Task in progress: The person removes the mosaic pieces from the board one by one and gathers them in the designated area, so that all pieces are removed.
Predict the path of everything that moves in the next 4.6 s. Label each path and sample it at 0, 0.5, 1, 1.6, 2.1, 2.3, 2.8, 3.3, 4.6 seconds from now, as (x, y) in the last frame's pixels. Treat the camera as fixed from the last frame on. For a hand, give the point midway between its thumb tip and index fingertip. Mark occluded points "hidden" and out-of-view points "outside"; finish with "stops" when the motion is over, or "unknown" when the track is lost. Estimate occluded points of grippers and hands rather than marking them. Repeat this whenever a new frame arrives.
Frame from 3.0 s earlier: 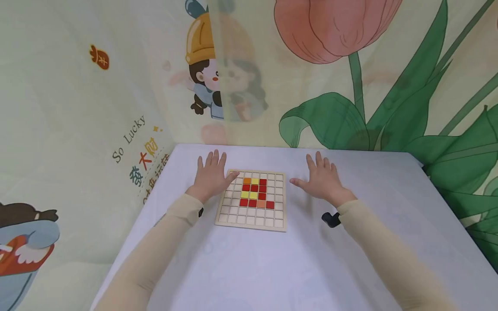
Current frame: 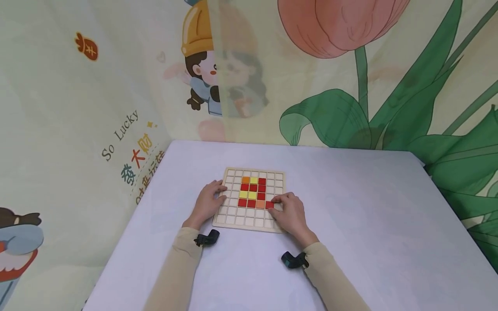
red square mosaic tile: (269, 205) (270, 206) (270, 206) (283, 198) (292, 192) (293, 188) stops
right hand: (269, 206) (270, 207) (268, 206) (282, 198) (291, 192) (293, 189) stops

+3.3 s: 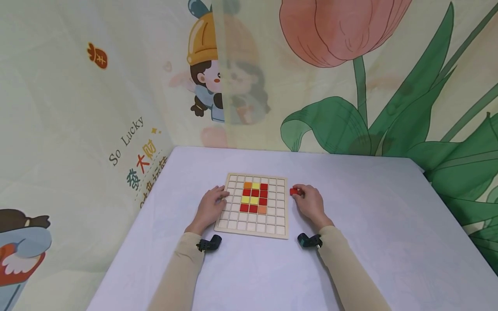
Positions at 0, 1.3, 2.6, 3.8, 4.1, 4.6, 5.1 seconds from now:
right hand: (293, 191) (296, 192) (268, 209) (262, 210) stops

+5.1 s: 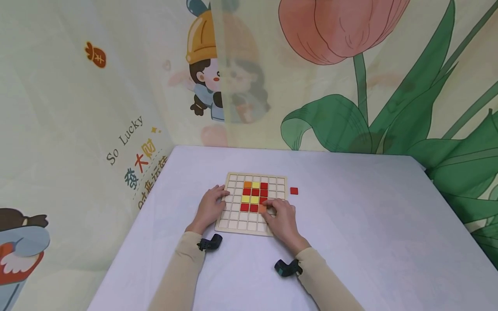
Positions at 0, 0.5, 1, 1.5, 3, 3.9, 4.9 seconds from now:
orange square mosaic tile: (262, 208) (264, 205) (278, 197) (305, 187) (306, 192) (305, 190) hidden
right hand: (261, 208) (262, 206) (277, 197) (306, 188) (306, 192) (306, 190) (295, 189)

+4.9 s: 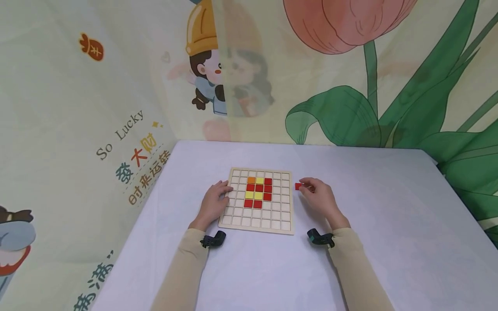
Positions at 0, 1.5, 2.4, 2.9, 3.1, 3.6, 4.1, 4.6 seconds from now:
red square mosaic tile: (267, 197) (267, 197) (267, 196) (274, 194) (282, 191) (301, 188) (314, 188) (322, 186)
right hand: (300, 185) (267, 199) (265, 198) (273, 193) (281, 192) (303, 189) (316, 187) (324, 186)

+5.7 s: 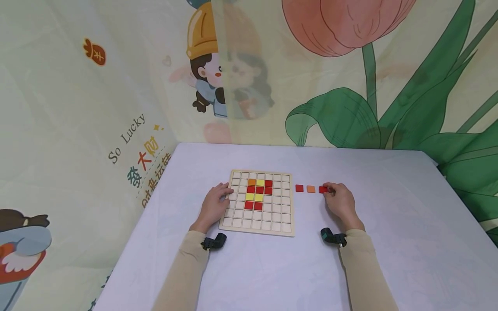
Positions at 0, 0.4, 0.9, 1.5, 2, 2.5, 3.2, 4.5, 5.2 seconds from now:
red square mosaic tile: (268, 191) (268, 191) (268, 191) (268, 191) (268, 191) (268, 191) (269, 192) (283, 190) (299, 191)
right hand: (326, 190) (326, 188) (306, 188) (285, 194) (276, 194) (269, 192) (268, 192) (281, 190) (299, 192)

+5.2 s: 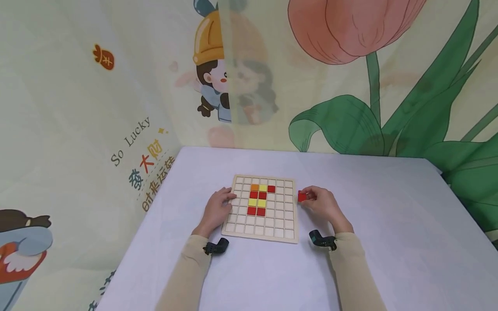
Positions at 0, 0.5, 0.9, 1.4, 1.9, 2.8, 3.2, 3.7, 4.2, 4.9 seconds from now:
right hand: (301, 198) (305, 203) (305, 204) (305, 205) (304, 204) (298, 198) (282, 198) (263, 210) (259, 212) (259, 212)

